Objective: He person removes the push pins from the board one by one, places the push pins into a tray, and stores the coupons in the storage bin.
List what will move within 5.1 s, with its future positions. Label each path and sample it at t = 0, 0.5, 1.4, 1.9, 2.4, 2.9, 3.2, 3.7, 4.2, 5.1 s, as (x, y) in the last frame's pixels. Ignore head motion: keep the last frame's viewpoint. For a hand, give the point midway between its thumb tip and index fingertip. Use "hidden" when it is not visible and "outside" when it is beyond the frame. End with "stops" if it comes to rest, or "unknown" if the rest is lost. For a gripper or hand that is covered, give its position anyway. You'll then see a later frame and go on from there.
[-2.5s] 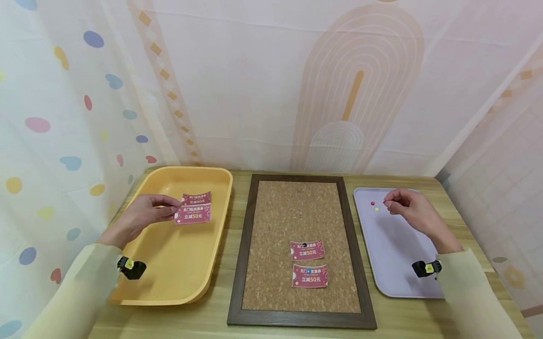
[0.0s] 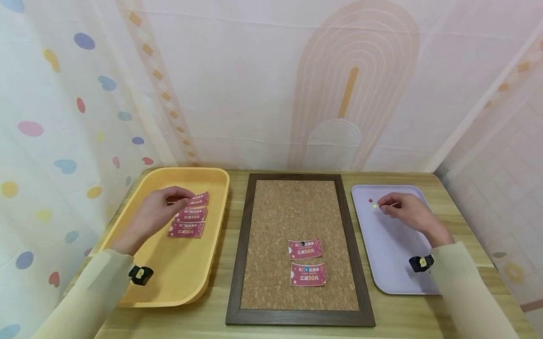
left hand: (181, 199) (214, 206) (257, 224) (276, 234) (276, 236) (281, 242) stops
right hand: (365, 207) (350, 207) (325, 216) (313, 224) (301, 230) (294, 235) (293, 237) (293, 238) stops

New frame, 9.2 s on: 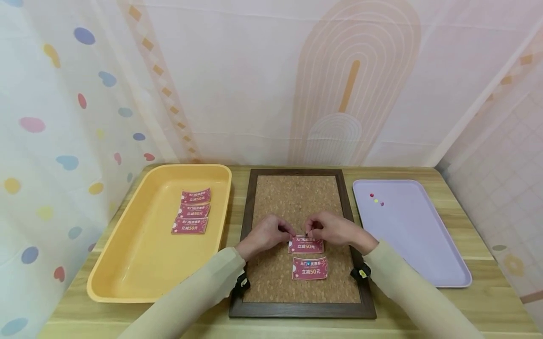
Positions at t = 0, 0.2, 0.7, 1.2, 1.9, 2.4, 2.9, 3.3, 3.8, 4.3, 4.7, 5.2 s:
pink coupon: (305, 245) (304, 246) (302, 239) (289, 233) (254, 223) (232, 221) (215, 214) (206, 214) (196, 216) (189, 222) (189, 225) (188, 228)
black push pin: (306, 234) (306, 233) (310, 226) (317, 220) (337, 217) (352, 214) (361, 210) (370, 209) (375, 207) (381, 206) stops
left hand: (280, 236) (280, 236) (277, 228) (262, 223) (228, 215) (207, 214) (190, 209) (182, 208) (175, 209) (168, 214) (167, 217) (165, 222)
right hand: (296, 233) (297, 232) (300, 224) (306, 219) (326, 217) (340, 214) (351, 211) (359, 209) (363, 208) (369, 206) (370, 204) (373, 209)

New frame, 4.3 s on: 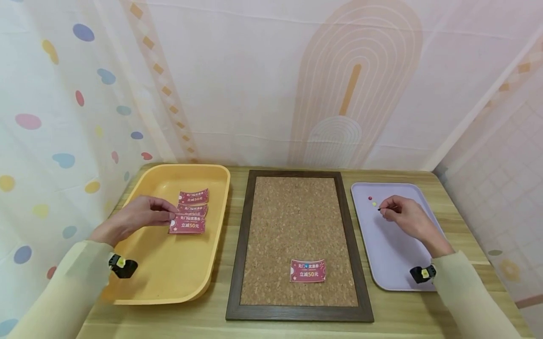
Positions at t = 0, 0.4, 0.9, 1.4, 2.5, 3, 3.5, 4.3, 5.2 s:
pink coupon: (187, 224) (187, 226) (186, 230) (185, 235) stops
left hand: (166, 215) (164, 218) (162, 223) (163, 226) (183, 199) (207, 209) (235, 223) (266, 246) (276, 261)
right hand: (368, 209) (368, 207) (371, 212) (370, 213) (365, 206) (352, 208) (338, 218) (314, 238) (299, 256)

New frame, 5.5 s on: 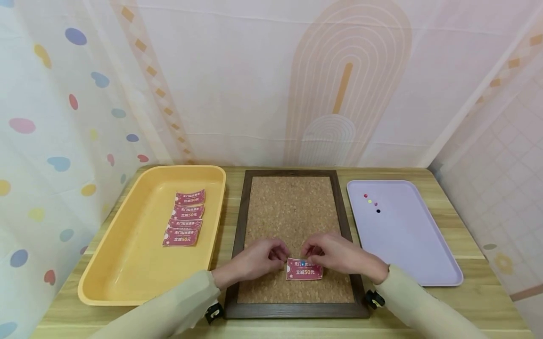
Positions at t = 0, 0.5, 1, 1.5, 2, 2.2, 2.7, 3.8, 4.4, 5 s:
blue push pin: (303, 264) (303, 264) (302, 264) (302, 264) (302, 264) (302, 264) (302, 263) (303, 264) (305, 253) (310, 242)
right hand: (292, 256) (293, 261) (292, 262) (292, 262) (292, 262) (291, 262) (292, 262) (293, 263) (294, 252) (301, 240)

